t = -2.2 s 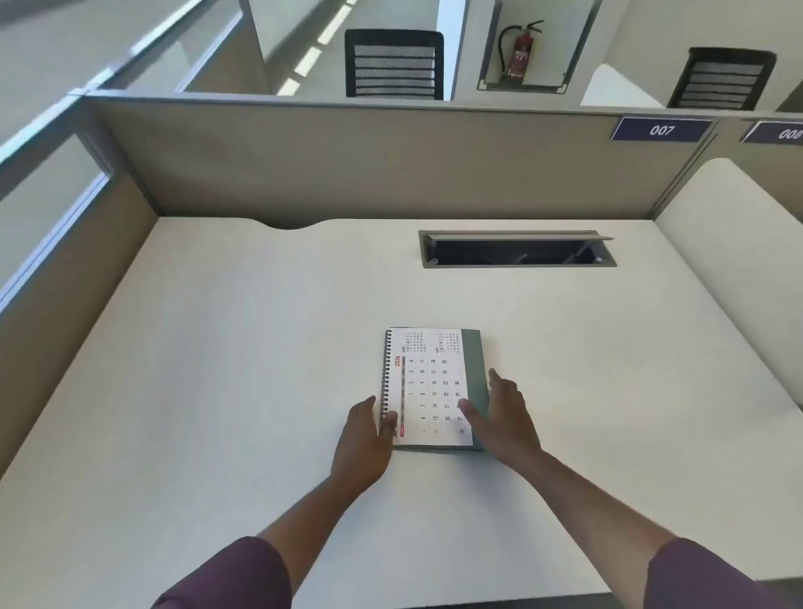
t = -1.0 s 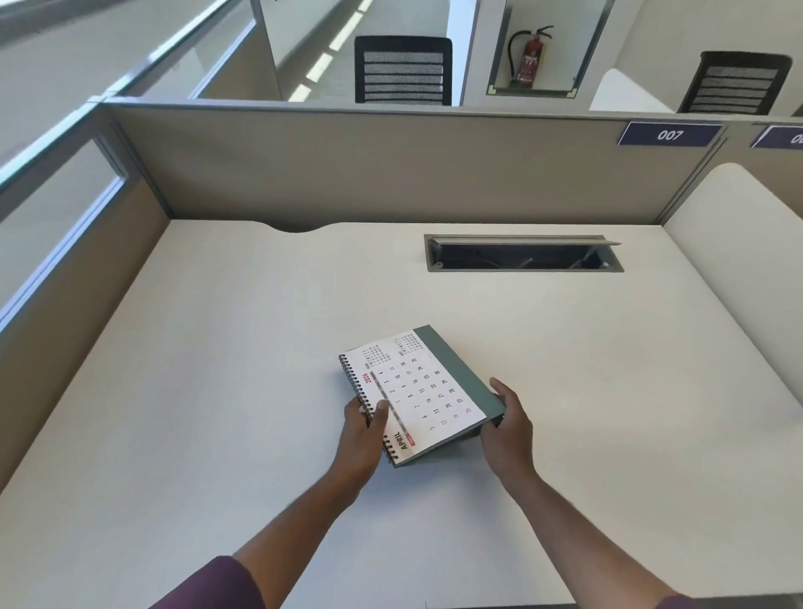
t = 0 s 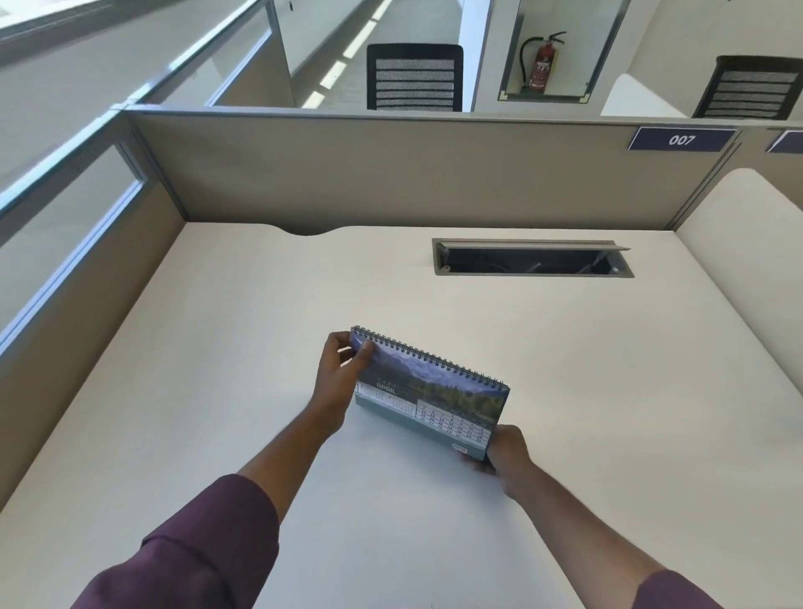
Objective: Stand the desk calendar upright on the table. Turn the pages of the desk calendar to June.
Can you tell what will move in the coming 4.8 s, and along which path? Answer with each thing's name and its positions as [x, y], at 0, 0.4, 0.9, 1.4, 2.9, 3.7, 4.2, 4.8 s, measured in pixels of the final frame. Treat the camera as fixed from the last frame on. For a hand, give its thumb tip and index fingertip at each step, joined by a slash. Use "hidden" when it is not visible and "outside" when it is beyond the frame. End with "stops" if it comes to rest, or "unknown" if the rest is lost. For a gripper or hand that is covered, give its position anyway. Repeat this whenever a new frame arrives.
spiral-bound desk calendar: [428, 394] [424, 384] [424, 395] [426, 385] [402, 390] [404, 386] [404, 386] [406, 395]
left hand: [368, 347]/[360, 349] [364, 345]/[358, 365] [360, 376]/[375, 388] [362, 387]/[374, 387] [343, 386]/[353, 377] [357, 387]/[352, 380] [313, 369]/[359, 372] [350, 393]/[347, 380]
right hand: [474, 436]/[463, 443] [492, 405]/[485, 410] [503, 388]/[467, 412] [493, 399]/[492, 400] [468, 303]/[458, 289] [461, 379]/[468, 368] [466, 349]/[470, 345] [458, 315]/[476, 301]

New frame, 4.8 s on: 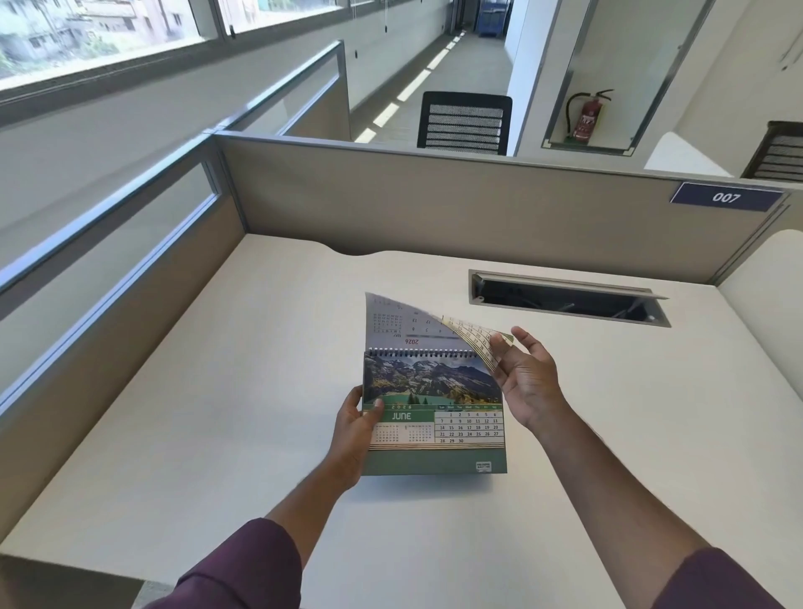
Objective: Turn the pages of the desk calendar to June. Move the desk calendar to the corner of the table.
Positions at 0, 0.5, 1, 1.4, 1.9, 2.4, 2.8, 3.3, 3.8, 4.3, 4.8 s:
spiral-bound desk calendar: [434, 411] [432, 410] [432, 411] [437, 410] [431, 395] [428, 380] [394, 356] [322, 300] [296, 265] [283, 246] [283, 248]
left hand: [381, 402]/[379, 390] [378, 402]/[378, 391] [379, 396]/[379, 387] [373, 365]/[394, 378] [393, 370]/[386, 364] [377, 345]/[383, 356] [313, 323]/[339, 336] [235, 267]/[266, 282] [214, 237]/[251, 248] [208, 223]/[243, 232] [209, 227]/[242, 234]
right hand: [492, 339]/[509, 328] [503, 321]/[515, 310] [492, 368]/[501, 361] [502, 352]/[498, 363] [511, 354]/[481, 374] [504, 332]/[473, 353] [471, 309]/[438, 331] [387, 245]/[367, 273] [356, 227]/[341, 241] [338, 212]/[324, 223] [336, 216]/[321, 229]

